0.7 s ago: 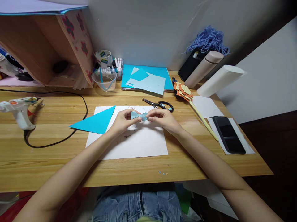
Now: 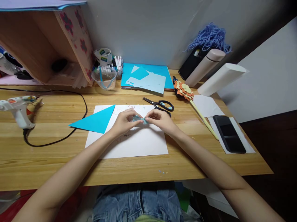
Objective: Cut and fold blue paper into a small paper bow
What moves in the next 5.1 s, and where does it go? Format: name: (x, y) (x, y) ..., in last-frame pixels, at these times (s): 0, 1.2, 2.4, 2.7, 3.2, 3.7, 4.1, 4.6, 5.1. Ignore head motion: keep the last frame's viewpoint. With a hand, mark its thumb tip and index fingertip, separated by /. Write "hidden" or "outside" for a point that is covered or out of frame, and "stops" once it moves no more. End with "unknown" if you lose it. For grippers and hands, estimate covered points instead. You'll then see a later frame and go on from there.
left hand: (143, 121)/(142, 120) (145, 123)/(145, 121) (145, 122)/(143, 119) (146, 122)/(143, 120) (146, 121)/(143, 119) (146, 122)/(143, 119) (145, 121)/(142, 115) stops

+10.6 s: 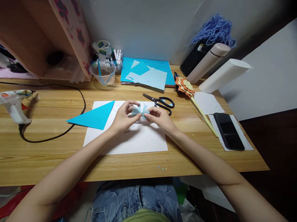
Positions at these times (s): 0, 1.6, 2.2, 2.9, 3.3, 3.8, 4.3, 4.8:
small light blue paper bow: (141, 112) (139, 117) (142, 109) (91, 93) stops
folded bright blue paper triangle: (96, 117) (96, 117) (96, 117) (96, 117) (96, 117) (107, 110) (127, 114) (139, 109)
left hand: (143, 115)/(139, 106) (140, 120)/(139, 104) (142, 112)/(140, 114) (88, 93)/(91, 97) (102, 112)/(98, 105) (112, 103)/(110, 103) (129, 105)/(127, 100) (134, 118)/(137, 105)
right hand: (145, 115)/(145, 116) (143, 117)/(143, 118) (143, 116)/(147, 114) (140, 119)/(142, 118) (142, 117)/(142, 117) (148, 110)/(146, 110) (138, 117)/(139, 119) (143, 111)/(147, 116)

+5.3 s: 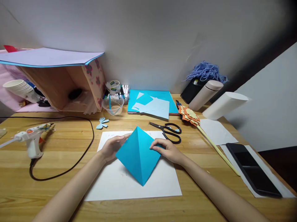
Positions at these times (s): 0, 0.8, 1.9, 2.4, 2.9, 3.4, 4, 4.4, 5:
folded bright blue paper triangle: (139, 155) (139, 158) (140, 148) (141, 151) (141, 153) (141, 154) stops
left hand: (126, 137)/(135, 137) (134, 146)/(138, 142) (138, 142)/(144, 142) (141, 145)/(140, 148) (141, 145)/(137, 153) (140, 144)/(133, 154) (139, 143)/(135, 150) (139, 143)/(135, 151) (138, 142)/(131, 151)
right hand: (153, 147)/(152, 150) (156, 144)/(148, 145) (152, 145)/(153, 147) (150, 149)/(153, 149) (151, 146)/(153, 148) (151, 146)/(151, 142) (151, 147)/(148, 144) (151, 147)/(149, 144) (152, 146)/(150, 142)

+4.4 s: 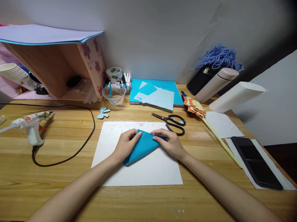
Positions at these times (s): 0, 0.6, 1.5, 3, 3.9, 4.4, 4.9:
folded bright blue paper triangle: (143, 146) (143, 147) (146, 141) (147, 141) (147, 134) (144, 132) (143, 132)
left hand: (141, 133)/(137, 141) (140, 133)/(133, 142) (137, 133)/(133, 141) (138, 131)/(132, 142) (136, 129)/(134, 139) (133, 125)/(130, 137) (132, 125)/(131, 136)
right hand: (154, 138)/(152, 134) (155, 136)/(153, 132) (155, 133)/(155, 130) (167, 122)/(162, 130) (145, 143)/(142, 143) (144, 149)/(142, 143) (143, 152)/(142, 145)

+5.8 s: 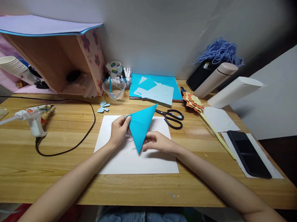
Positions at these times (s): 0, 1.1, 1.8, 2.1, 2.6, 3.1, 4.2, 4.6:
folded bright blue paper triangle: (141, 124) (151, 116) (146, 115) (152, 117) (139, 115) (141, 120) (143, 117) (144, 114)
left hand: (131, 117)/(128, 128) (143, 129)/(140, 137) (140, 126)/(138, 132) (143, 129)/(141, 135) (131, 126)/(127, 131) (130, 127)/(126, 133) (131, 124)/(130, 126) (117, 112)/(118, 113)
right hand: (143, 148)/(140, 144) (149, 124)/(150, 132) (153, 123)/(154, 124) (150, 127)/(151, 131) (161, 117)/(164, 121) (153, 127)/(153, 130) (151, 129)/(150, 131) (152, 126)/(152, 128)

